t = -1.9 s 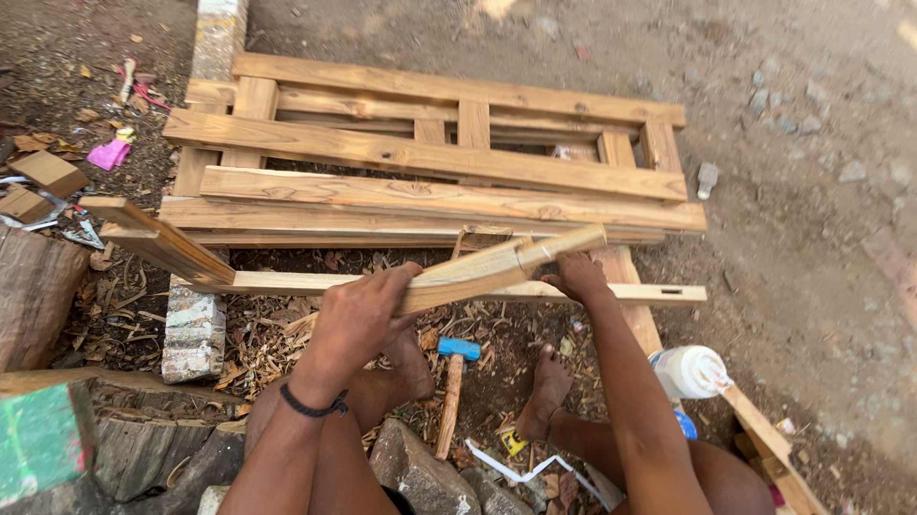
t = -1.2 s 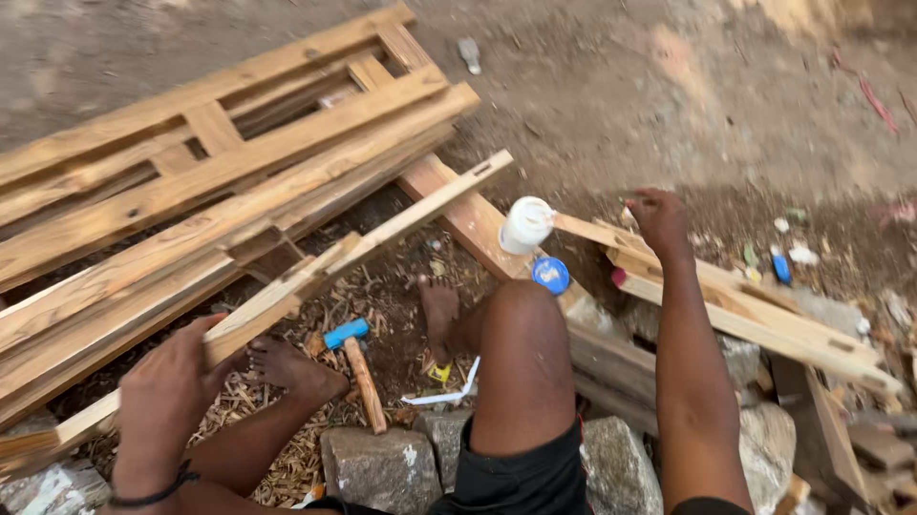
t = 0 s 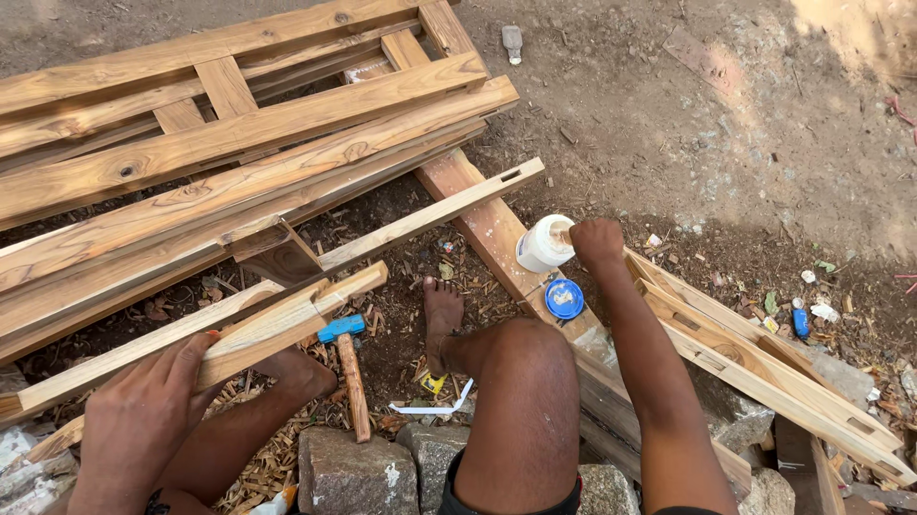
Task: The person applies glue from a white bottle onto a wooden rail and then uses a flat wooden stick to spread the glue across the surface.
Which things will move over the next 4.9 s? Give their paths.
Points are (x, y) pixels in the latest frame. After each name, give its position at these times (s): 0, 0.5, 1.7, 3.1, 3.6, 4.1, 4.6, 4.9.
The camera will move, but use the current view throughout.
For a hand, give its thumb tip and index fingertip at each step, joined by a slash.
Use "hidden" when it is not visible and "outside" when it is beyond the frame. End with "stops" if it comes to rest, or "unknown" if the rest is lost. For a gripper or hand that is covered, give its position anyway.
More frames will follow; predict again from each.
short wooden rail with tenon ends: (222, 355) (220, 344) (278, 276) (425, 343) (414, 325) (392, 346) (387, 346) (377, 342)
flat wooden glue stick: (570, 236) (579, 265) (592, 280) (605, 372) (609, 379) (578, 367) (536, 343) (515, 344)
left hand: (210, 378)/(203, 333) (209, 374)/(199, 328) (263, 315)/(252, 280) (433, 340)/(420, 309) (429, 319)/(411, 301) (414, 343)/(392, 312) (409, 343)/(384, 311) (399, 329)/(378, 308)
right hand: (583, 243)/(582, 243) (578, 272)/(584, 267) (571, 297)/(574, 290) (612, 393)/(604, 358) (611, 401)/(599, 366) (581, 395)/(580, 361) (535, 371)/(547, 347) (519, 383)/(527, 354)

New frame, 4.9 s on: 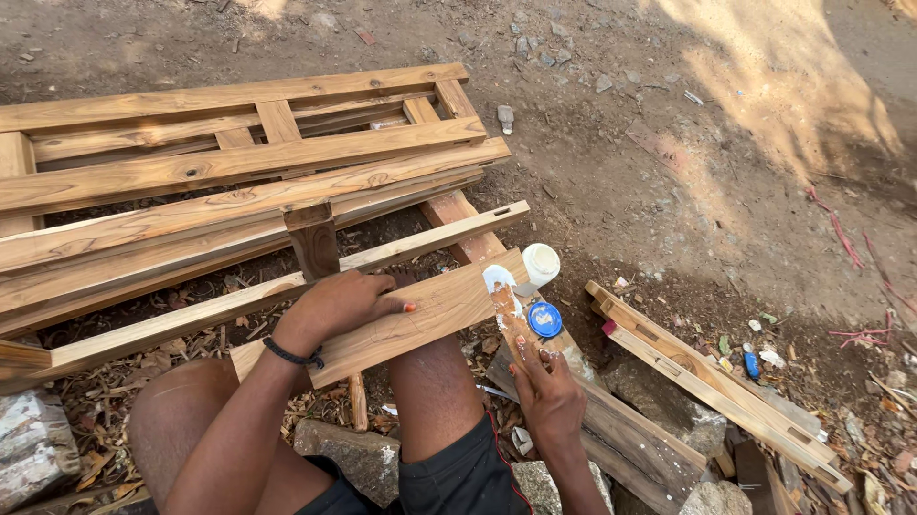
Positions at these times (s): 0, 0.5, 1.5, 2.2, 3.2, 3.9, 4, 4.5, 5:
short wooden rail with tenon ends: (390, 323) (393, 312) (397, 325) (391, 335) (402, 324) (395, 329) (394, 325) (412, 321) (404, 323)
flat wooden glue stick: (514, 323) (521, 322) (537, 322) (587, 296) (585, 292) (536, 284) (551, 279) (572, 328) (520, 334)
left hand: (413, 308)/(390, 298) (416, 294)/(400, 283) (428, 339)/(401, 299) (425, 340)/(395, 302) (430, 333)/(395, 299) (436, 332)/(395, 306) (433, 333)/(394, 305) stops
right hand: (514, 370)/(522, 342) (522, 374)/(535, 357) (537, 368)/(550, 346) (582, 332)/(591, 313) (579, 329)/(589, 310) (537, 316)/(539, 303) (553, 313)/(554, 299) (588, 356)/(563, 337) (538, 368)/(523, 382)

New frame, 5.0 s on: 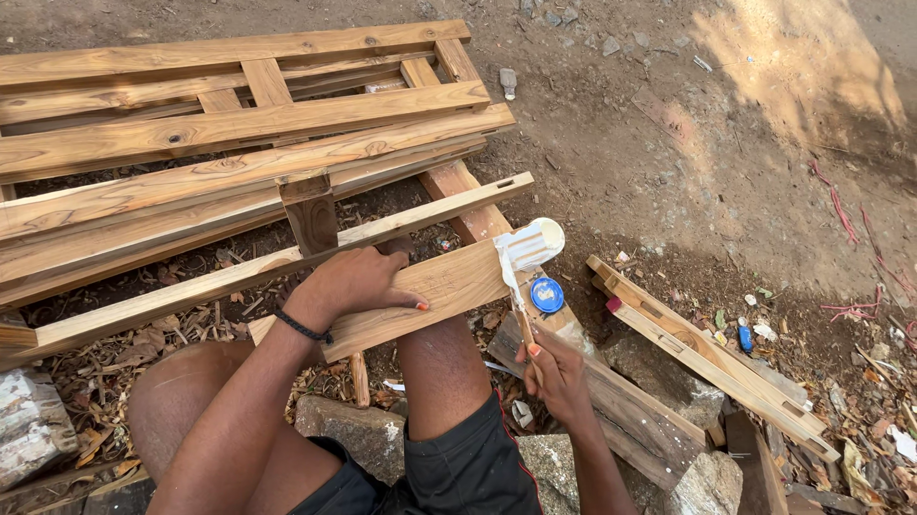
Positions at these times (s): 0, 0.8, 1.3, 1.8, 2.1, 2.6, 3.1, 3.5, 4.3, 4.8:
short wooden rail with tenon ends: (401, 300) (405, 299) (398, 295) (388, 312) (392, 312) (388, 316) (389, 317) (391, 317) stops
flat wooden glue stick: (520, 310) (532, 318) (553, 345) (529, 336) (522, 332) (512, 331) (538, 353) (515, 364) (519, 309) (520, 307)
left hand: (426, 310)/(395, 276) (422, 307)/(398, 273) (407, 289)/(388, 289) (395, 294)/(392, 319) (396, 293)/(398, 317) (392, 305)/(378, 318) (392, 303)/(377, 322) (395, 304)/(378, 325) (394, 289)/(397, 317) (398, 287)/(395, 319)
right hand: (537, 345)/(521, 358) (553, 344)/(529, 340) (575, 379)/(548, 379) (552, 368)/(530, 370) (543, 361)/(524, 367) (543, 379)/(533, 352) (567, 388)/(544, 386) (550, 394)/(533, 405) (519, 340)/(535, 317) (523, 342)/(535, 323)

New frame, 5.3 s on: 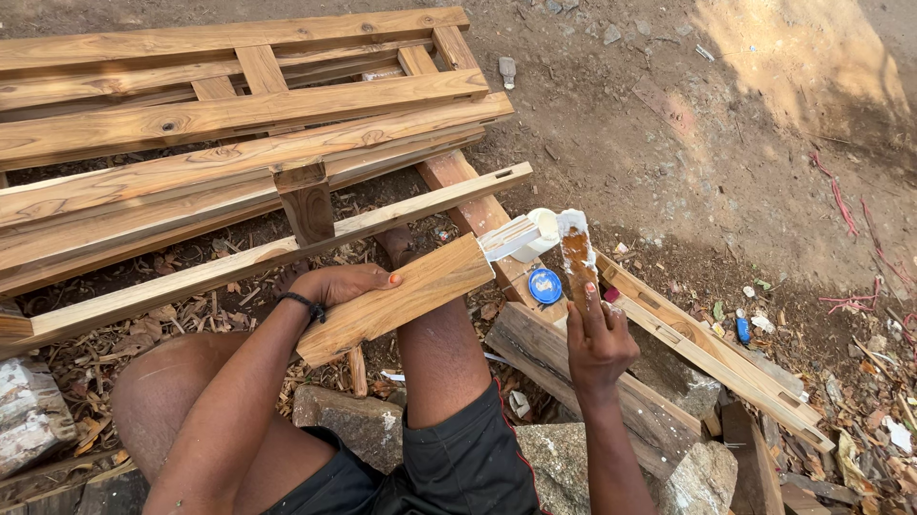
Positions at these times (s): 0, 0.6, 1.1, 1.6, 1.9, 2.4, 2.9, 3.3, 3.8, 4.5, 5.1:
short wooden rail with tenon ends: (396, 299) (398, 300) (420, 308) (430, 315) (421, 319) (427, 317) (427, 324) (430, 322) (430, 323) (430, 323) (445, 350)
flat wooden glue stick: (582, 275) (569, 286) (652, 286) (604, 308) (580, 324) (575, 328) (573, 331) (589, 322) (592, 323) (626, 313) (645, 339)
left hand: (398, 277)/(398, 307) (401, 279)/(396, 308) (421, 316)/(397, 293) (432, 336)/(420, 312) (432, 328)/(424, 309) (428, 319)/(422, 313) (426, 318)/(424, 316) (427, 320)/(426, 320) (430, 318)/(428, 315) (431, 324)/(429, 315) (480, 373)/(459, 341)
right hand: (571, 304)/(591, 288) (564, 317)/(582, 303) (634, 330)/(650, 306) (591, 365)/(613, 338) (567, 370)/(591, 347) (563, 375)/(586, 351) (568, 382)/(593, 357) (581, 373)/(602, 347) (590, 372)/(605, 345) (617, 360)/(640, 341) (643, 367)/(642, 341)

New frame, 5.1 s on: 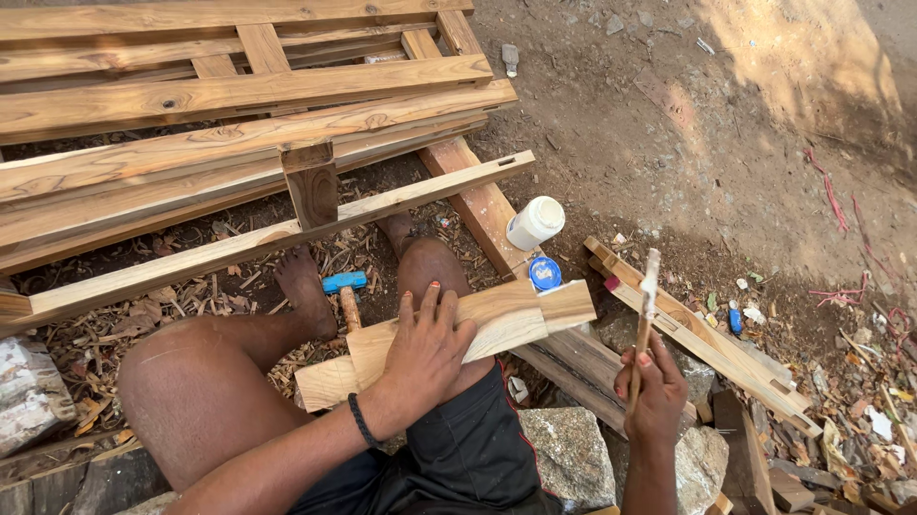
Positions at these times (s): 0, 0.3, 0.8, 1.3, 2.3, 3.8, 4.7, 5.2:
short wooden rail with tenon ends: (447, 338) (441, 314) (423, 305) (420, 304) (415, 276) (413, 294) stops
flat wooden glue stick: (643, 326) (620, 331) (557, 289) (541, 316) (577, 284) (542, 294) (538, 278) (571, 273)
left hand: (483, 360)/(461, 328) (454, 344)/(457, 305) (434, 330)/(440, 287) (432, 306)/(435, 294) (441, 310)/(457, 243) (443, 311)/(459, 255) (445, 307)/(460, 253) (437, 299)/(460, 254)
right hand: (641, 353)/(640, 329) (627, 367)/(617, 338) (550, 329)/(567, 312) (550, 373)/(561, 344) (573, 324)/(580, 302) (543, 335)/(556, 316) (541, 315)/(552, 295) (567, 305)/(577, 285)

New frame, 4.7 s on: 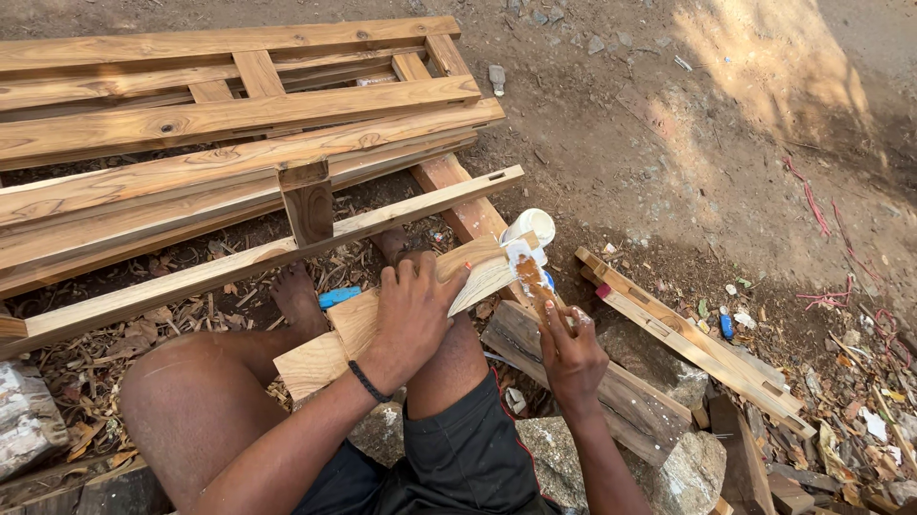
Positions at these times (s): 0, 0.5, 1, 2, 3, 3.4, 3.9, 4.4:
flat wooden glue stick: (537, 290) (568, 286) (532, 288) (560, 251) (584, 266) (568, 320) (554, 332) (550, 331)
left hand: (448, 319)/(463, 266) (440, 312)/(462, 267) (439, 306)/(465, 268) (442, 302)/(465, 268) (439, 307)/(463, 272) (438, 305)/(460, 266) (445, 317)/(466, 272) (448, 321)/(470, 276)
right hand: (540, 327)/(550, 306) (565, 317)/(574, 297) (533, 325)/(542, 307) (568, 279)/(572, 257) (584, 304)/(595, 282) (562, 357)/(574, 338) (565, 362)/(558, 342) (570, 349)/(550, 337)

